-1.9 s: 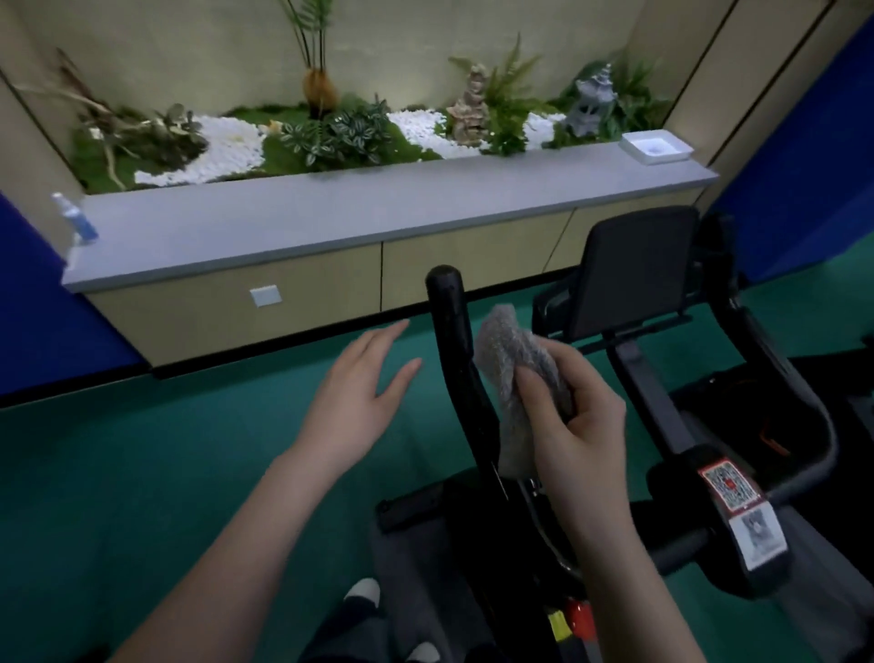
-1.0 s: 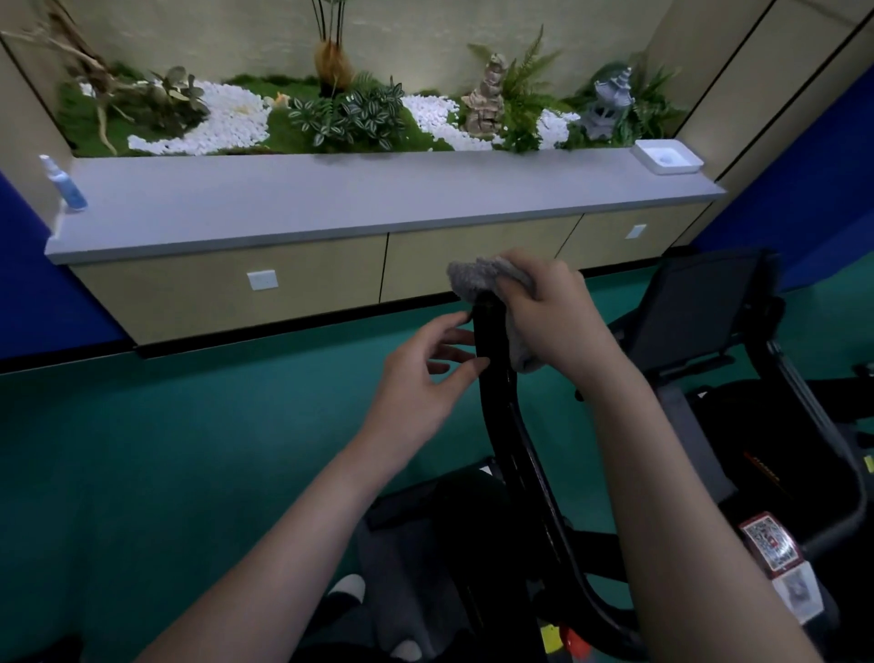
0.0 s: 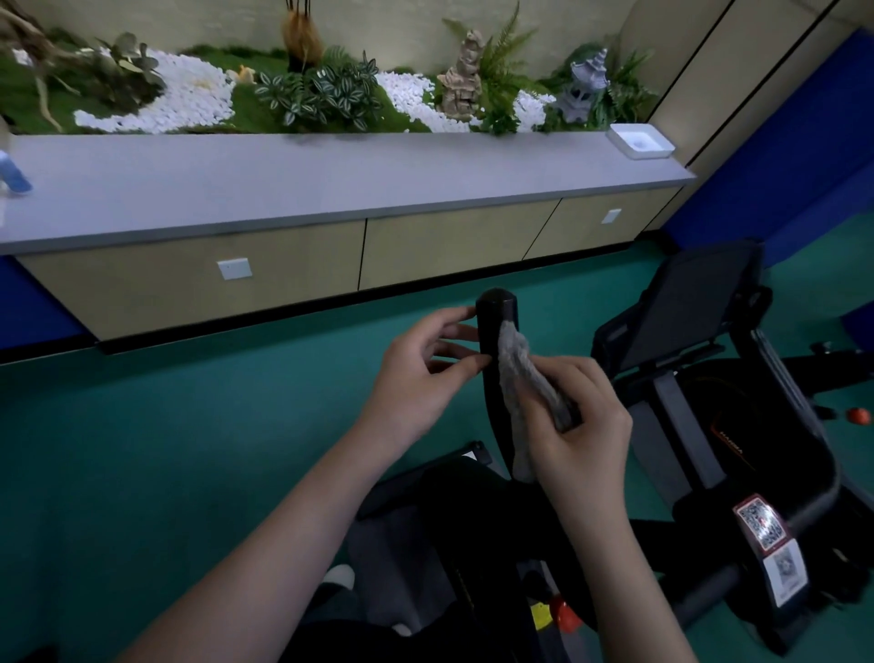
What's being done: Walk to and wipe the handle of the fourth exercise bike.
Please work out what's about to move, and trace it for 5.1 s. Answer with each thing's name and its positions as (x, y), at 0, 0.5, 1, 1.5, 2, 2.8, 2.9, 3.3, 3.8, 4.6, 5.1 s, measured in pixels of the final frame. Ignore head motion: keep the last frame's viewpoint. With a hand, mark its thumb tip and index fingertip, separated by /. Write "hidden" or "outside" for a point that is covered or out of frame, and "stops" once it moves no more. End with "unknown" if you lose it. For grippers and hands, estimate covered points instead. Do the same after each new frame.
gray cleaning cloth: (523, 380) (514, 379) (528, 413) (520, 296) (522, 297) (535, 392) (539, 408) (527, 393) (463, 359) (457, 385) (522, 410)
left hand: (484, 359)/(483, 311) (470, 374)/(478, 324) (466, 351)/(479, 325) (477, 358)/(486, 326) (492, 357)/(487, 321) (495, 354)/(483, 311) (495, 352)/(485, 314) (493, 383)/(486, 357) (504, 397)/(498, 394) (516, 433)/(499, 413) (500, 428)/(484, 397)
right hand: (528, 381)/(521, 363) (510, 374)/(504, 351) (522, 404)/(511, 387) (529, 298)/(513, 287) (533, 298)/(515, 289) (536, 383)/(514, 380) (544, 403)/(526, 395) (540, 395)/(528, 370) (480, 345)/(455, 354) (479, 368)/(455, 377) (555, 411)/(527, 396)

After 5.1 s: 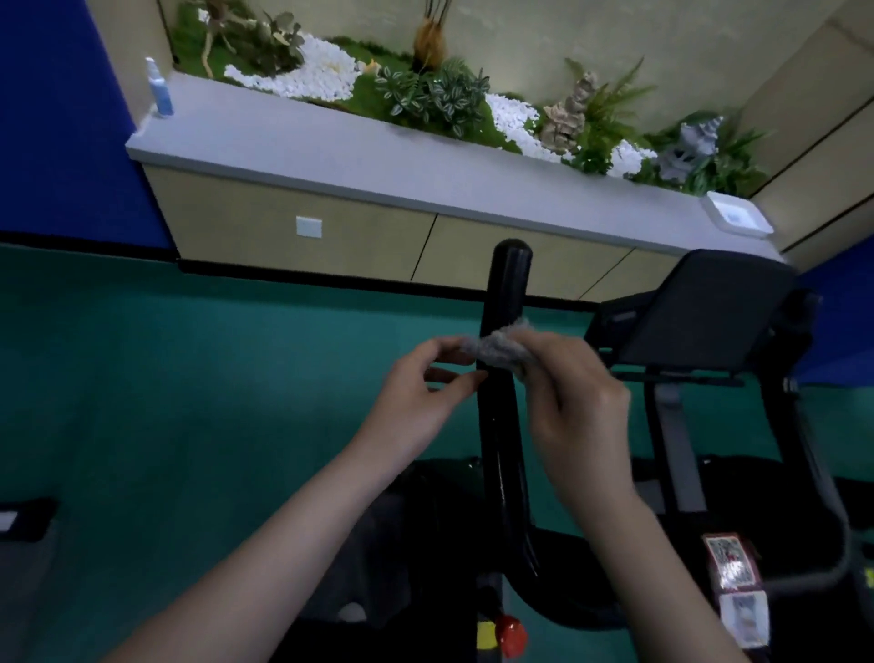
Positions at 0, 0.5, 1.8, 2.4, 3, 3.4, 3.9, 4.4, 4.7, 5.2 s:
gray cleaning cloth: (503, 350) (531, 368) (521, 400) (538, 407) (548, 483) (547, 514) (515, 450) (494, 474) (487, 430) (472, 431)
left hand: (480, 372)/(475, 341) (495, 392)/(513, 331) (518, 344)/(523, 320) (524, 353)/(509, 338) (523, 351)/(507, 344) (526, 362)/(521, 353) (523, 368)/(507, 361) (514, 364)/(503, 358) (511, 352)/(508, 353) (509, 350)/(508, 352)
right hand: (535, 360)/(511, 335) (542, 372)/(531, 350) (532, 418)/(527, 388) (539, 402)/(528, 381) (537, 473)/(523, 473) (550, 515)/(529, 493) (502, 485)/(517, 449) (485, 470)/(505, 475) (479, 426)/(497, 431) (468, 434)/(486, 439)

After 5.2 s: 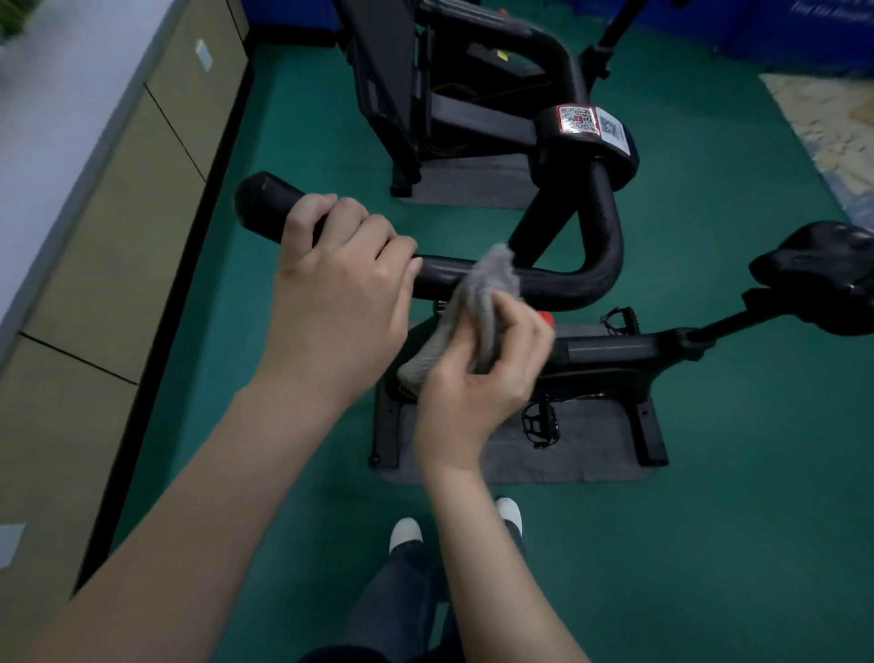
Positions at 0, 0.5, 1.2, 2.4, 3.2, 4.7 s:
gray cleaning cloth: (474, 312) (433, 358) (462, 354) (587, 273) (558, 249) (621, 307)
left hand: (401, 246)/(385, 251) (397, 242)/(385, 250) (417, 244)/(400, 242) (512, 279)/(491, 256) (552, 286)/(510, 263) (603, 275)/(562, 270)
right hand: (475, 316)/(487, 297) (448, 338)/(446, 331) (481, 323)/(485, 325) (588, 288)/(587, 264) (541, 243)/(525, 249) (634, 287)/(638, 277)

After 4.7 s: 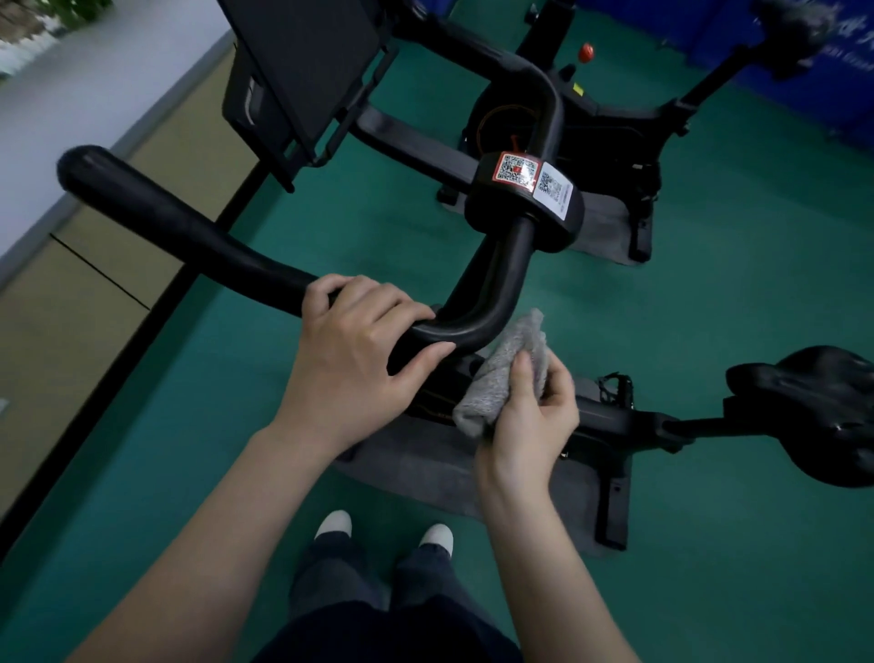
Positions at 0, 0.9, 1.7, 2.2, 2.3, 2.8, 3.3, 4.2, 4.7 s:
gray cleaning cloth: (498, 372) (468, 392) (526, 304) (533, 254) (518, 264) (506, 233) (488, 238) (526, 239) (528, 297)
left hand: (452, 333)/(428, 317) (450, 331)/(431, 306) (485, 323)/(466, 310) (484, 322)/(465, 312) (483, 322)/(464, 312) (494, 322)/(475, 311) (500, 323)/(457, 311) (509, 323)/(462, 321) (501, 321)/(455, 324)
right hand: (520, 356)/(523, 346) (479, 351)/(467, 337) (523, 297)/(524, 283) (521, 240)/(520, 227) (508, 265)/(505, 249) (481, 234)/(495, 240) (473, 265)/(483, 249) (505, 238)/(508, 244) (526, 264)/(530, 267)

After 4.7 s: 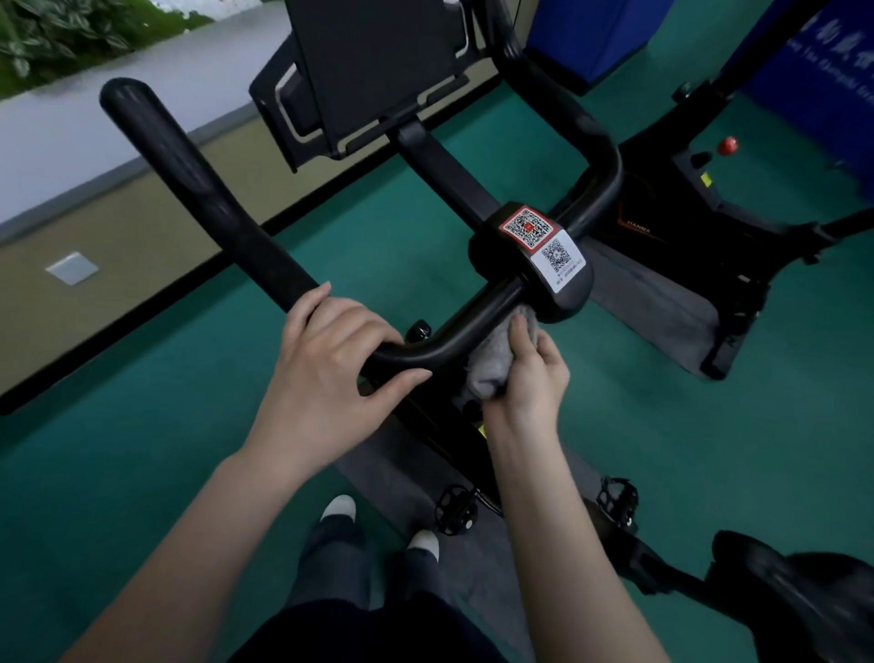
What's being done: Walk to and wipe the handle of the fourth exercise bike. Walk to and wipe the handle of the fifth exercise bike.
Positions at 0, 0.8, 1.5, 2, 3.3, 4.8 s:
gray cleaning cloth: (496, 355) (474, 398) (430, 456) (429, 492) outside hidden
left hand: (430, 364)/(396, 350) (428, 366)/(401, 346) (387, 395)/(387, 341) (333, 499)/(320, 454) outside unknown
right hand: (509, 323)/(508, 327) (484, 364)/(485, 364) (443, 419)/(437, 417) (430, 450)/(422, 452) outside unknown

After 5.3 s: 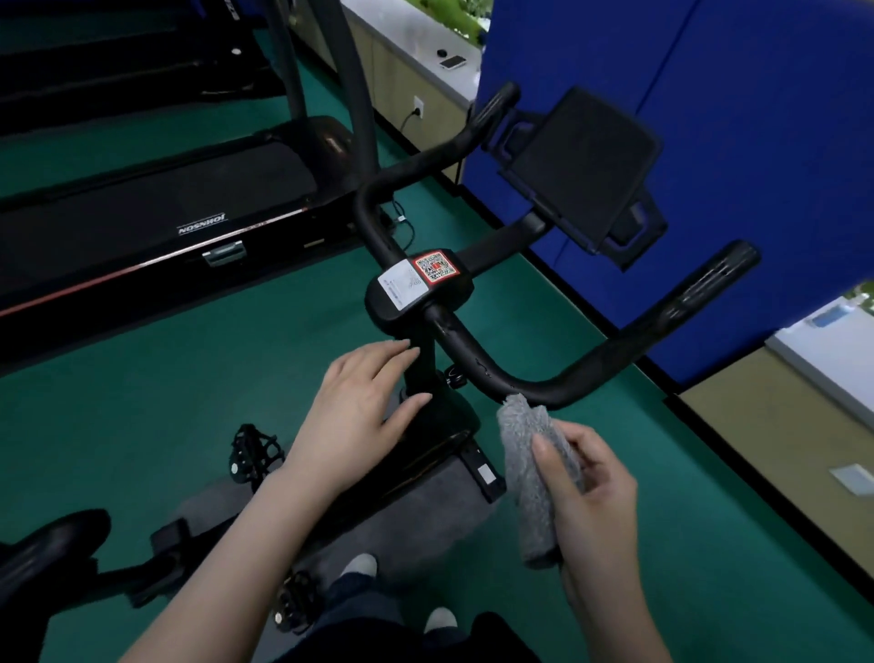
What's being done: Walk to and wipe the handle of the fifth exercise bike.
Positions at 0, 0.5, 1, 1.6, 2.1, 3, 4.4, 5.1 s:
gray cleaning cloth: (530, 472) (484, 354) (461, 329) (454, 332) (501, 362) (450, 341) (421, 388) (449, 415)
left hand: (427, 393)/(417, 347) (435, 348)/(438, 272) (435, 337)/(439, 266) (435, 335)/(438, 267) (433, 323)/(439, 267) (420, 295)/(429, 262) (428, 320)/(442, 291) (468, 359)/(471, 333)
right hand: (531, 439)/(527, 434) (485, 341)/(475, 324) (452, 335)/(441, 326) (448, 332)/(437, 322) (493, 347)/(483, 343) (448, 346)/(455, 328) (441, 369)/(439, 359) (474, 397)/(466, 385)

